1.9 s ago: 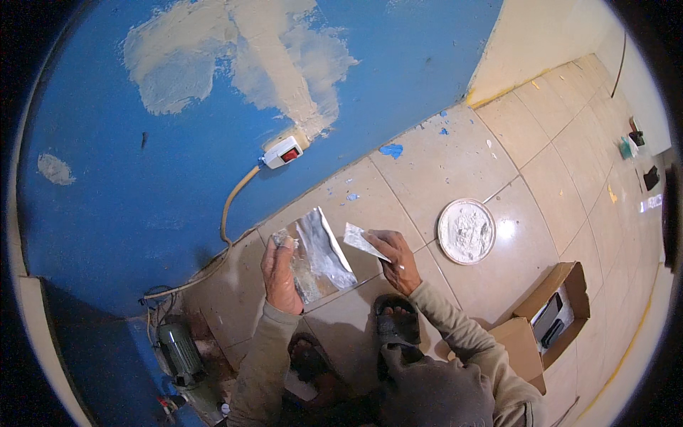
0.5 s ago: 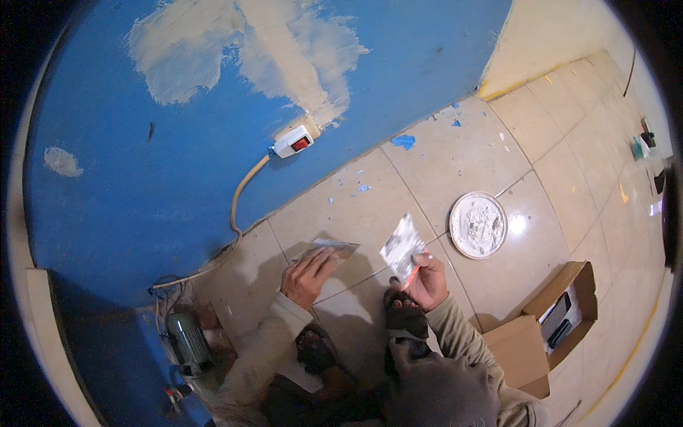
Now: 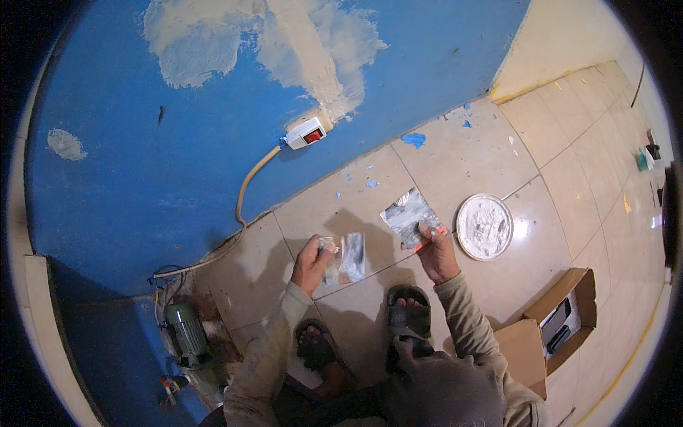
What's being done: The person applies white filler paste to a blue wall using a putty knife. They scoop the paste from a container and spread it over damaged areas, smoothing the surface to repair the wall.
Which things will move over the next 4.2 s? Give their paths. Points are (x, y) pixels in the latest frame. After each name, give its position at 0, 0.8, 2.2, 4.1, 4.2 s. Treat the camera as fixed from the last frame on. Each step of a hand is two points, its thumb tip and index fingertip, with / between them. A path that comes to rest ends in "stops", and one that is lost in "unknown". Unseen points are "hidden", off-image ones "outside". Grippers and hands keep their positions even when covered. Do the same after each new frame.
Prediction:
wide metal scraper blade: (343, 258) (345, 166) (344, 237) (286, 308) (285, 307)
putty knife with orange grip: (412, 219) (429, 234) (423, 227) (397, 261) (395, 260)
left hand: (333, 249)/(331, 245) (358, 181)/(359, 173) (331, 250)/(339, 237) (275, 303)/(269, 305) (276, 301)/(269, 304)
right hand: (429, 231)/(419, 219) (441, 240)/(433, 225) (436, 233)/(420, 221) (422, 253)/(387, 244) (421, 249)/(386, 243)

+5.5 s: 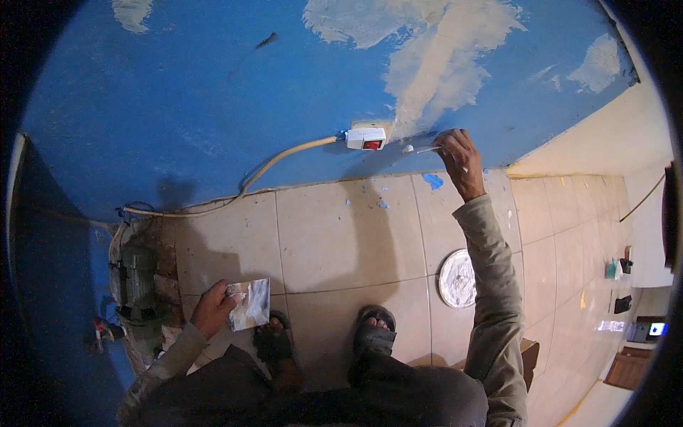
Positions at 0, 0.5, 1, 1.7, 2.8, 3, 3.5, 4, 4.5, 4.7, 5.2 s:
wide metal scraper blade: (249, 304) (248, 306) (246, 307) (242, 313) (240, 313) (241, 313) (241, 314) (242, 316) stops
putty knife with orange grip: (425, 148) (425, 135) (447, 160) (421, 136) (459, 143) (416, 142) (419, 125) (473, 91) (419, 141) (416, 132) (430, 104)
left hand: (238, 297)/(238, 292) (236, 302)/(239, 296) (234, 301)/(233, 295) (230, 310)/(231, 297) (229, 309)/(231, 303) (229, 310)/(230, 301) (230, 311)/(232, 301) (230, 313)/(232, 300) stops
right hand: (438, 149)/(439, 142) (442, 140)/(446, 131) (463, 164)/(460, 156) (437, 144)/(436, 139) (472, 141)/(472, 139) (436, 146)/(436, 142) (444, 128)/(447, 123) (486, 91)/(491, 85) (439, 142)/(444, 139) (434, 132)/(440, 128) (450, 107)/(456, 100)

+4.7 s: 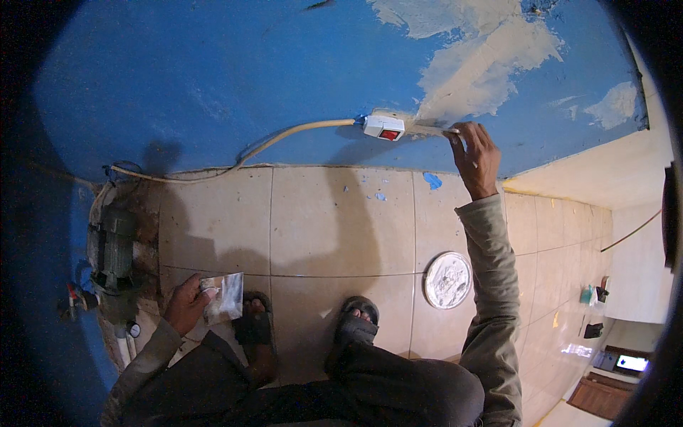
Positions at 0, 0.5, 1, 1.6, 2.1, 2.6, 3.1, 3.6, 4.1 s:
wide metal scraper blade: (222, 298) (221, 300) (220, 301) (220, 301) (238, 257) (372, 242) (360, 199) (376, 206) (349, 210)
putty knife with orange grip: (432, 130) (455, 105) (548, 105) (500, 95) (459, 189) (400, 231) (400, 253) (384, 266) (453, 273)
left hand: (212, 292)/(215, 278) (210, 295)/(214, 281) (209, 297)/(214, 286) (209, 297)/(211, 287) (216, 247)/(224, 236) (355, 204)/(364, 186) (337, 177)/(341, 163) (353, 185)/(356, 176) (327, 183)/(333, 172)
right hand: (450, 133)/(457, 130) (474, 112)/(481, 106) (549, 122)/(552, 118) (512, 99)/(521, 95) (471, 194)/(468, 183) (406, 231)/(406, 218) (423, 289)/(414, 248) (399, 289)/(399, 265) (458, 294)/(449, 293)

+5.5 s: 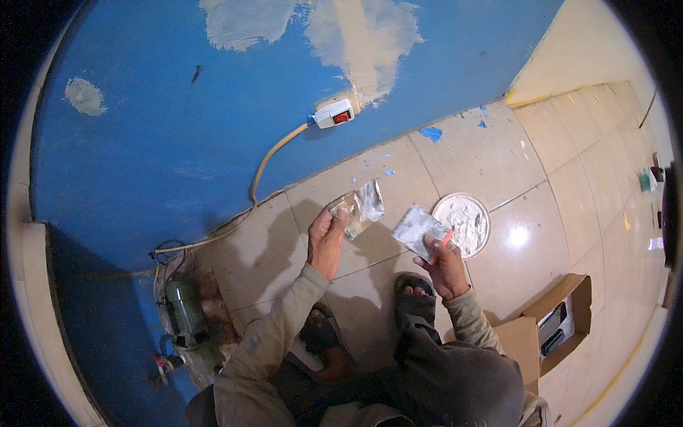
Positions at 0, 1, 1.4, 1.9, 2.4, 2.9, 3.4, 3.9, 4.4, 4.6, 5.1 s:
wide metal scraper blade: (357, 208) (411, 257) (421, 255) (424, 256) (425, 236) (404, 221) (419, 209) (399, 226) (427, 217) (402, 215) (381, 216)
putty knife with orange grip: (422, 232) (495, 234) (492, 226) (478, 229) (463, 239) (475, 210) (451, 227) (438, 218) (442, 237) (455, 213) (423, 192)
left hand: (343, 212)/(352, 201) (403, 232)/(404, 234) (415, 232)/(415, 236) (415, 233)/(417, 236) (407, 218)/(417, 216) (376, 203)/(385, 204) (406, 233)/(415, 213) (364, 202)/(377, 202) (403, 237)/(408, 223) (384, 227)/(387, 215) (340, 190)/(352, 179)
right hand: (434, 240)/(427, 233) (499, 234)/(499, 238) (495, 222)/(496, 228) (481, 227)/(482, 228) (473, 243)/(466, 232) (479, 228)/(477, 217) (469, 228)/(455, 223) (445, 232)/(440, 215) (457, 237)/(446, 231) (471, 224)/(458, 211) (452, 219)/(439, 195)

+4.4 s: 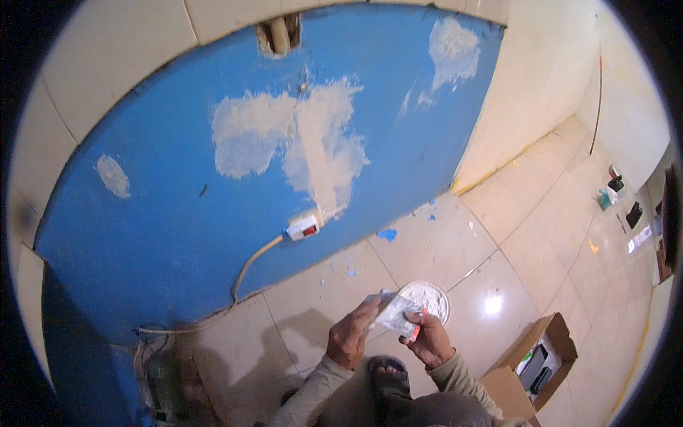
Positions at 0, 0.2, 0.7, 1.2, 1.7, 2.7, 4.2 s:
wide metal scraper blade: (382, 302) (363, 303) (344, 304) (364, 284) (338, 282) hidden (359, 288)
putty knife with orange grip: (400, 317) (405, 296) (377, 283) (394, 288) (368, 274) (410, 227) (401, 263)
left hand: (365, 320)/(367, 308) (349, 314)/(350, 304) (311, 286)/(320, 277) (361, 302)/(364, 294) (323, 255)/(336, 252) (330, 257)/(337, 241) (331, 270)/(339, 262)
right hand: (413, 315)/(403, 312) (420, 302)/(409, 294) (405, 301)/(390, 284) (404, 288)/(390, 279) (389, 321)/(380, 271) (427, 240)/(410, 240) (410, 279)/(398, 261)

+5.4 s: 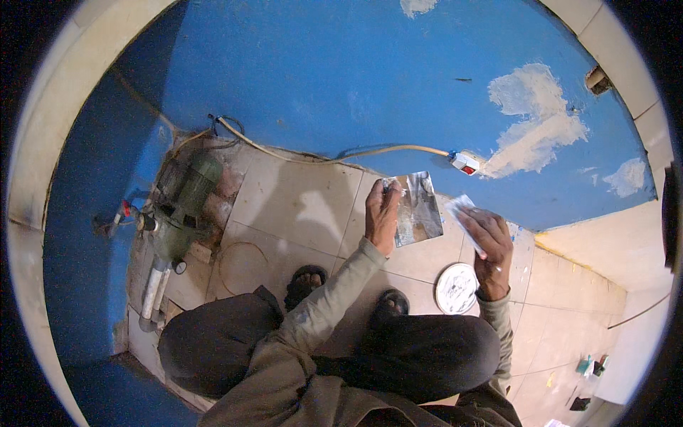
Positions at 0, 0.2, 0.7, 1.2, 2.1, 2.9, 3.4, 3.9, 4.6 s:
wide metal scraper blade: (412, 209) (399, 206) (340, 179) (168, 181) (173, 188) (182, 180) (188, 179) (195, 181) (204, 184)
putty knife with orange grip: (466, 219) (434, 196) (442, 165) (286, 149) (296, 122) (294, 127) (290, 131) (301, 124) (250, 137)
left hand: (395, 186)/(397, 189) (382, 183)/(382, 191) (299, 171)/(304, 163) (136, 184)/(151, 166) (141, 184)/(155, 172) (150, 176)/(167, 164) (157, 176)/(170, 164) (165, 178)/(175, 167) (174, 179)/(191, 164)
right hand: (473, 235)/(462, 212) (446, 220)/(431, 195) (458, 165)/(449, 158) (294, 149)/(289, 149) (296, 129)/(291, 127) (304, 129)/(295, 125) (300, 137)/(295, 131) (312, 128)/(309, 125) (259, 160)/(252, 136)

